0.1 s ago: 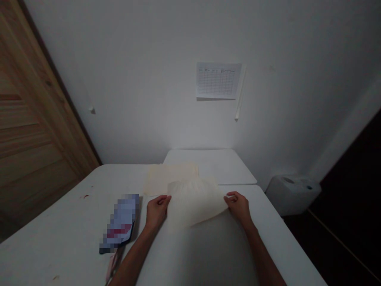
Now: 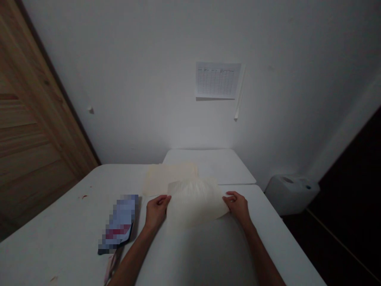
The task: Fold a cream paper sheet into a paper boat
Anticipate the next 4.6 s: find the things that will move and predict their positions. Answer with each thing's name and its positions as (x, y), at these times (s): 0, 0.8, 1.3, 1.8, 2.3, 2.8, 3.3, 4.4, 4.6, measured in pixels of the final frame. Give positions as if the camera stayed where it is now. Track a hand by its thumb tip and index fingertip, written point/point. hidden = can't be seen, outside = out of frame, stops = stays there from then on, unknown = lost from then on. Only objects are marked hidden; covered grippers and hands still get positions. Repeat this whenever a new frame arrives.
cream paper sheet: (195, 202) (199, 205) (201, 206) (196, 208) (199, 214) (200, 222) (203, 228) (207, 235) (208, 235)
left hand: (172, 197)/(171, 198) (175, 197)/(174, 199) (176, 198)/(175, 201) (177, 199)/(177, 203) (184, 201)/(183, 206) (189, 203)/(188, 209) (194, 209)/(192, 214) (194, 208)/(193, 217) (193, 207)/(189, 216)
right hand: (224, 197)/(226, 195) (224, 195)/(225, 196) (224, 194)/(225, 196) (216, 197)/(214, 196) (206, 206)/(213, 188) (200, 214)/(207, 194) (205, 204)/(207, 194) stops

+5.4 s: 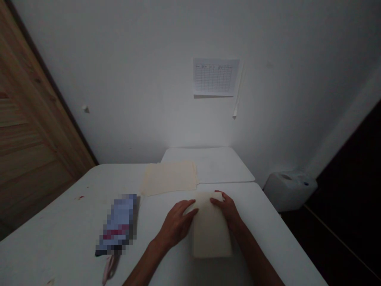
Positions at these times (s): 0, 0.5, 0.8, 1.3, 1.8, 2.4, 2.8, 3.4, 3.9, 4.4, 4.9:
cream paper sheet: (211, 224) (204, 205) (203, 215) (205, 229) (205, 232) (205, 233) (205, 233) (205, 237) stops
left hand: (190, 218)/(198, 211) (191, 208)/(189, 214) (195, 210)/(188, 219) (189, 204)/(188, 205) (188, 202)/(187, 205) (188, 202)/(187, 205) (188, 202)/(187, 205) (189, 204)/(188, 207) stops
right hand: (212, 199)/(214, 192) (216, 191)/(211, 190) (214, 196)/(212, 189) (205, 209)/(207, 195) (203, 212)/(205, 198) (203, 212)/(205, 198) (203, 212)/(205, 198) (206, 205)/(207, 196) stops

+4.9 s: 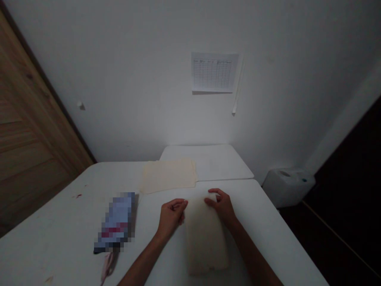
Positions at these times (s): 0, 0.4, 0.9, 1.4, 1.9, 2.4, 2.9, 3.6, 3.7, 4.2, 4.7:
cream paper sheet: (205, 234) (204, 234) (203, 235) (200, 233) (200, 232) (201, 231) (200, 229) (199, 228) (198, 228) (197, 225) (199, 218)
left hand: (188, 202)/(188, 205) (188, 201)/(188, 205) (187, 202)/(187, 205) (186, 200)/(185, 203) (185, 200)/(185, 203) (185, 199)/(185, 202) (184, 199)/(184, 201) (183, 198)/(183, 200) (182, 198)/(182, 199) (181, 197)/(181, 198) (185, 199)/(184, 203)
right hand: (206, 200)/(208, 192) (206, 200)/(208, 192) (205, 200)/(207, 193) (210, 197)/(213, 191) (211, 195)/(211, 194) (210, 195)/(210, 196) (209, 196)/(210, 198) (209, 197)/(208, 203) (209, 198)/(207, 203) (208, 199)/(206, 204) (209, 195)/(208, 199)

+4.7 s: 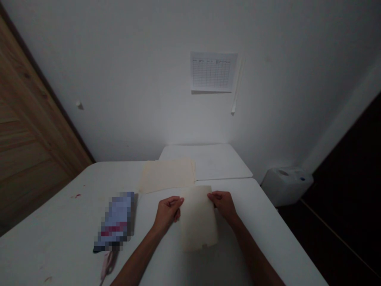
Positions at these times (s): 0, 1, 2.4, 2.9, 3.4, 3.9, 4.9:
cream paper sheet: (198, 218) (196, 210) (195, 199) (195, 198) (195, 194) (194, 193) (193, 189)

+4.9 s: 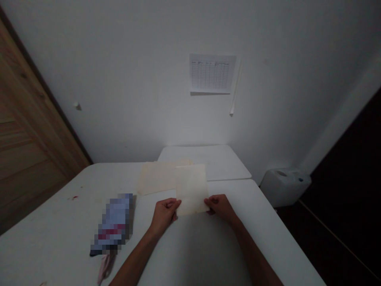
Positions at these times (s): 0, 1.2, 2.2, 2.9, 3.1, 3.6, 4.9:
cream paper sheet: (192, 190) (195, 206) (195, 208) (196, 210) (196, 210) (196, 207) (198, 207)
left hand: (183, 200)/(181, 206) (186, 210)/(176, 220) (179, 207)/(180, 206) (192, 250)/(200, 232) (194, 249)/(201, 231) (195, 228)/(192, 217) (193, 228)/(190, 210)
right hand: (205, 199)/(206, 206) (206, 204)/(202, 203) (207, 230)/(205, 207) (206, 223)/(205, 209) (207, 220)/(205, 210) (209, 217)/(205, 212) (209, 234)/(198, 225)

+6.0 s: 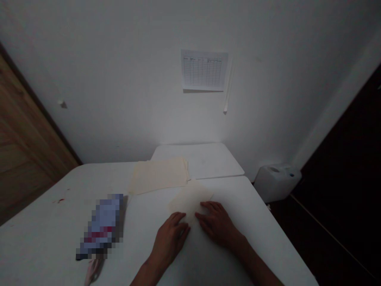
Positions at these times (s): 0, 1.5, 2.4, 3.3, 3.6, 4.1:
cream paper sheet: (191, 202) (191, 203) (192, 204) (195, 210) (199, 214) (200, 214)
left hand: (188, 227)/(189, 229) (187, 226)/(189, 228) (196, 236)/(202, 217) (193, 217)/(199, 208) (202, 210)/(202, 197) (198, 209)/(198, 195)
right hand: (202, 224)/(196, 216) (208, 214)/(202, 205) (209, 207)/(205, 199) (207, 207)/(205, 198) (209, 209)/(204, 195) (205, 208)/(203, 194)

